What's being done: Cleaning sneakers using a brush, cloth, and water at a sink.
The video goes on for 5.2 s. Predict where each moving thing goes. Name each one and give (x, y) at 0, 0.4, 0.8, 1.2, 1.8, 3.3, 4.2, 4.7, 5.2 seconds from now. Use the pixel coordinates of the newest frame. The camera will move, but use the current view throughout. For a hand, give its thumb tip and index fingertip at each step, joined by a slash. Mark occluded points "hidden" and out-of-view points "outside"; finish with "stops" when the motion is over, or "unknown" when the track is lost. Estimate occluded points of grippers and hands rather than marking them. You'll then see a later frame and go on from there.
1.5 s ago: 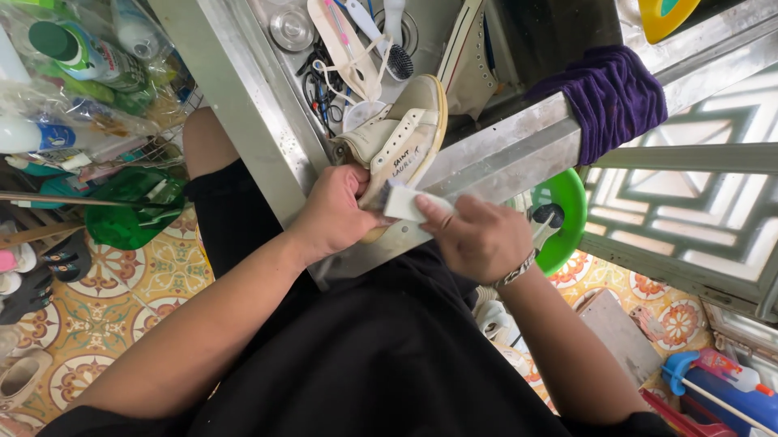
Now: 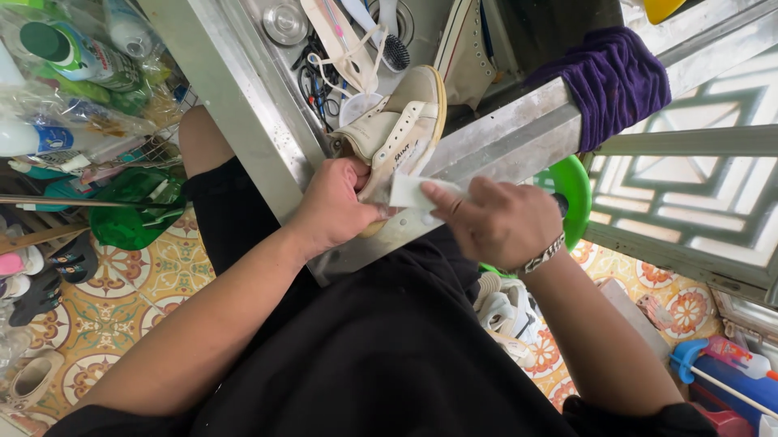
cream canvas sneaker with lettering: (399, 138) (397, 140) (400, 138) (398, 138) (398, 142) (402, 169) (399, 177) (400, 172) (398, 171)
white scrubbing brush: (421, 193) (431, 177) (414, 199) (455, 157) (424, 193) (483, 120) (448, 131) (465, 128) (465, 119)
left hand: (396, 210)/(404, 182) (395, 211)/(404, 182) (397, 211)/(399, 190) (397, 208)/(401, 188) (396, 209)/(401, 185) (376, 230)/(382, 230) (380, 232)/(385, 234) stops
right hand: (453, 197)/(439, 169) (444, 199)/(434, 170) (441, 205)/(430, 177) (451, 196)/(442, 168) (449, 205)/(434, 180) (490, 151)/(490, 123) (472, 149)/(455, 123) (475, 159)/(464, 132) (475, 145)/(463, 123)

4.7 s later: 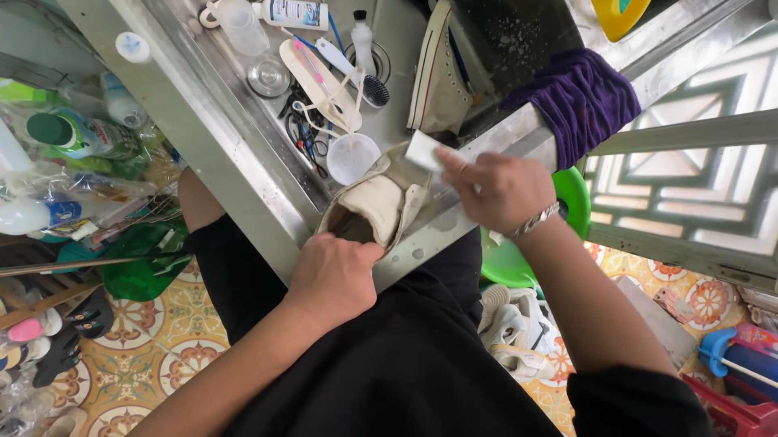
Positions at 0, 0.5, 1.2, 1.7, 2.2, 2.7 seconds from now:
cream canvas sneaker with lettering: (379, 203) (377, 203) (378, 202) (379, 201) (372, 186) (372, 64)
white scrubbing brush: (433, 155) (432, 147) (403, 172) (416, 182) (468, 81) hidden
left hand: (364, 266)/(369, 267) (365, 265)/(373, 265) (365, 265)/(372, 264) (368, 262)/(369, 263) (373, 231)/(373, 215) (355, 71)/(363, 70)
right hand: (447, 183)/(432, 160) (445, 169)/(431, 151) (439, 186)/(416, 162) (443, 197)/(427, 171) (475, 117)/(474, 85) (367, 44)/(367, 34)

